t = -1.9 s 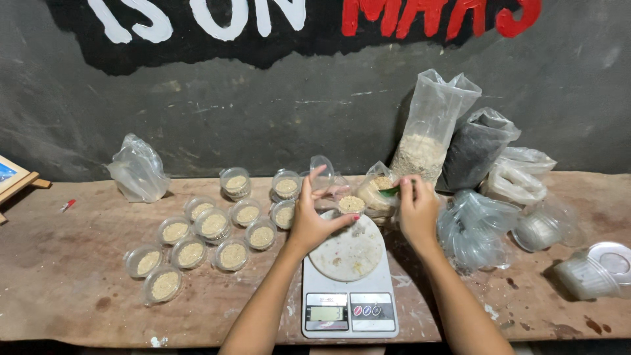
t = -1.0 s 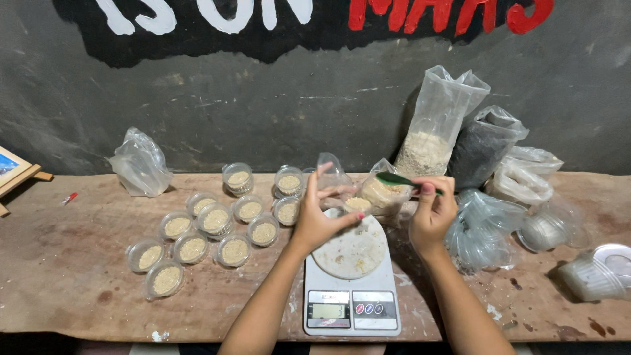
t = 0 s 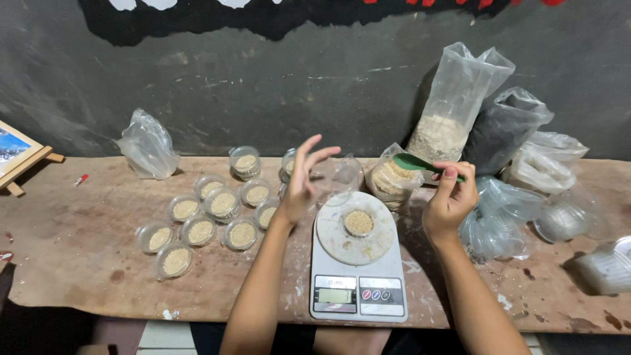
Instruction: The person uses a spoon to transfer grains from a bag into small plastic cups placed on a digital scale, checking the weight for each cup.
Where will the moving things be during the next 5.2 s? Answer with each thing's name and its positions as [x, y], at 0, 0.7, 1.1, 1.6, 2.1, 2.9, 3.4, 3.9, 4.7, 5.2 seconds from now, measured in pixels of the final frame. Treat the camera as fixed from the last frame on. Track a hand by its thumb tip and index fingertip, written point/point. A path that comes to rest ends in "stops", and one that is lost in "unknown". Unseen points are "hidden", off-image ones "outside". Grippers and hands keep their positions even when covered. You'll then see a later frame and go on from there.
green plastic spoon: [422, 165] [425, 165] [375, 216] [368, 222] [381, 216] [395, 205] [407, 165] [362, 214] [367, 216] [386, 208]
left hand: [309, 197]/[322, 134] [287, 157]/[308, 140] [297, 159]/[316, 146] stops
right hand: [453, 167]/[434, 168] [458, 168]/[438, 167] [391, 213]/[383, 214] [383, 208]/[376, 216] [410, 204]/[395, 211] [430, 195]/[413, 199] [423, 165]/[418, 168] [377, 192]/[374, 202] [386, 198]/[375, 205] [411, 191]/[398, 196]

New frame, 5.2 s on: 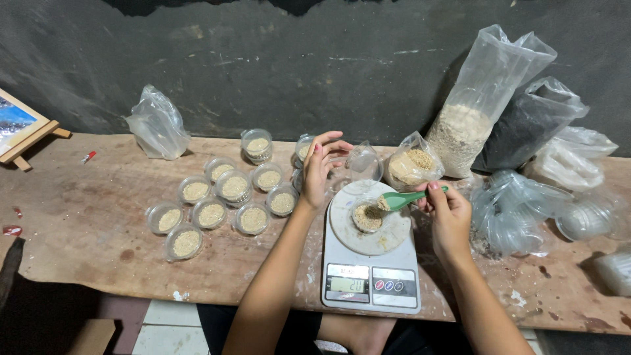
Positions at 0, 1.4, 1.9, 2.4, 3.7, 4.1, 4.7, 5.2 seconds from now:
green plastic spoon: [406, 198] [429, 165] [432, 164] [431, 165] [421, 163] stops
small clear lidded cup: [368, 217] [367, 195] [371, 183] [375, 183] [388, 194] stops
left hand: [316, 143]/[337, 132] [368, 220]/[362, 145] [367, 209]/[365, 145] [379, 208]/[376, 146] [390, 220]/[392, 167] [388, 217]/[394, 173] [390, 211]/[392, 175] [386, 210]/[389, 177]
right hand: [433, 182]/[418, 187] [447, 155]/[444, 145] [443, 175]/[442, 164] [412, 193]/[431, 174] [389, 208]/[400, 196] [390, 205]/[399, 189] [394, 202]/[400, 186] [396, 202]/[401, 187]

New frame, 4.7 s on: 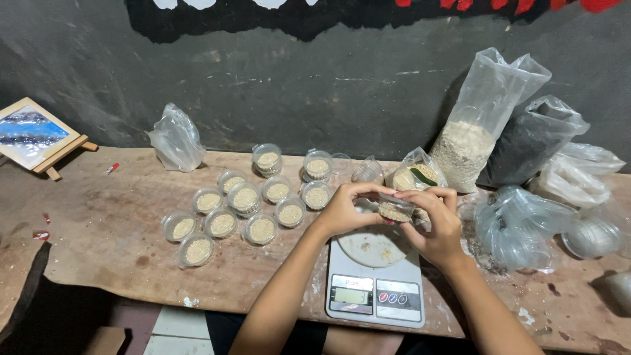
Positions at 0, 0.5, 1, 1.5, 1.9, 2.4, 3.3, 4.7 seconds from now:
small clear lidded cup: [395, 208] [395, 209] [348, 217] [233, 258] [240, 259] stops
small clear lidded cup: [196, 251] [196, 251] [196, 251] [196, 251] [196, 251] [201, 259] [379, 226] [378, 225]
left hand: [393, 224]/[396, 189] [390, 223]/[393, 191] [357, 241]/[344, 199] [250, 266]/[212, 247] [209, 272]/[181, 261] [203, 275]/[182, 266] [379, 246]/[367, 217] [395, 255]/[372, 204]
right hand: [397, 216]/[404, 200] [399, 216]/[404, 201] [395, 218]/[421, 193] [411, 209]/[424, 192] [421, 203]/[430, 191] [420, 202]/[426, 193] [422, 201]/[426, 189] [428, 199]/[426, 191]

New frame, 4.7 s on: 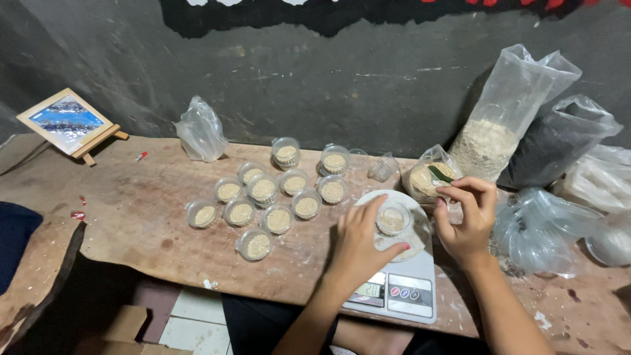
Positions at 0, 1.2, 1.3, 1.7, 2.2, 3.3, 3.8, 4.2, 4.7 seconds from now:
small clear lidded cup: [391, 219] [221, 241] [219, 242] [222, 238] stops
small clear lidded cup: hidden hidden hidden hidden hidden [561, 268] [460, 250] [464, 266] [467, 247]
left hand: [407, 248]/[387, 198] [224, 245]/[209, 233] [216, 245]/[204, 238] [357, 180]/[363, 172] [357, 183]/[365, 175] [359, 183]/[362, 174] [371, 189]/[376, 180] [373, 178]/[372, 173] [369, 181]/[369, 177]
right hand: [443, 195]/[442, 187] [440, 197]/[440, 190] [438, 198]/[438, 191] [458, 195]/[455, 187] [588, 252]/[575, 223] [568, 267]/[564, 240] [459, 238]/[460, 223] [463, 251]/[475, 247] [470, 239]/[471, 232]

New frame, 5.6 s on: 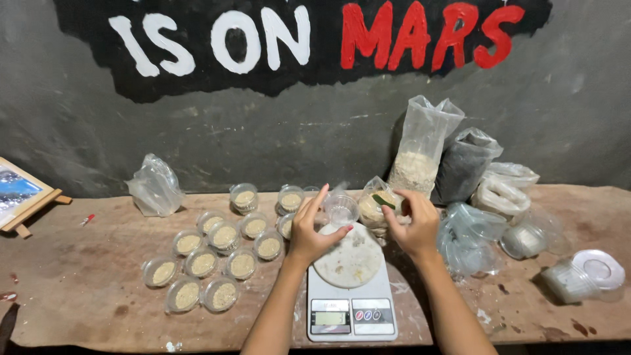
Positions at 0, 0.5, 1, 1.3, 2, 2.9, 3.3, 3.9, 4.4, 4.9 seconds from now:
green plastic spoon: [384, 201] [388, 199] [399, 201] [404, 197] [392, 206] [404, 191] [394, 207] [411, 199] [371, 217] [386, 205]
small clear lidded cup: [340, 209] [342, 209] [349, 222] [351, 224] [346, 225] [346, 215] [349, 218] [354, 223] [353, 223] [350, 218]
left hand: [351, 227]/[326, 186] [354, 229]/[329, 204] [361, 238]/[322, 187] [363, 242]/[325, 187] [362, 239]/[320, 185] [353, 233]/[310, 180] [359, 233]/[320, 183] [363, 237]/[322, 185] [363, 239]/[325, 185] [357, 234]/[315, 181]
right hand: [382, 203]/[393, 192] [401, 195]/[392, 198] [413, 195]/[405, 197] [421, 192]/[414, 195] [408, 198]/[400, 201] [429, 196]/[419, 194] [404, 198]/[397, 204] [426, 192]/[418, 196] [384, 219]/[379, 219] [401, 216]/[398, 212]

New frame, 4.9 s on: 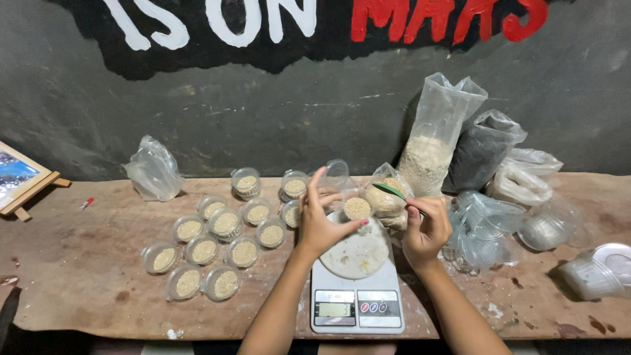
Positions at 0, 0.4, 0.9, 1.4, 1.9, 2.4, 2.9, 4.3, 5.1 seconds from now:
green plastic spoon: [396, 193] [392, 197] [380, 206] [381, 206] [388, 203] [397, 194] [394, 197] [364, 225] [386, 208]
small clear lidded cup: [357, 207] [360, 204] [358, 209] [360, 207] [359, 206] [348, 222] [350, 234] stops
left hand: [365, 224]/[320, 166] [367, 224]/[332, 178] [368, 226]/[347, 191] [368, 226]/[346, 189] [367, 224]/[341, 186] [353, 245]/[338, 192] [334, 235]/[345, 180] [278, 181]/[308, 173] [282, 180]/[309, 174]
right hand: [413, 206]/[409, 201] [415, 205]/[405, 200] [400, 202]/[390, 205] [399, 199]/[389, 202] [405, 198]/[394, 199] [424, 202]/[411, 199] [421, 201]/[408, 200] [374, 207]/[368, 217] [407, 193]/[397, 198]

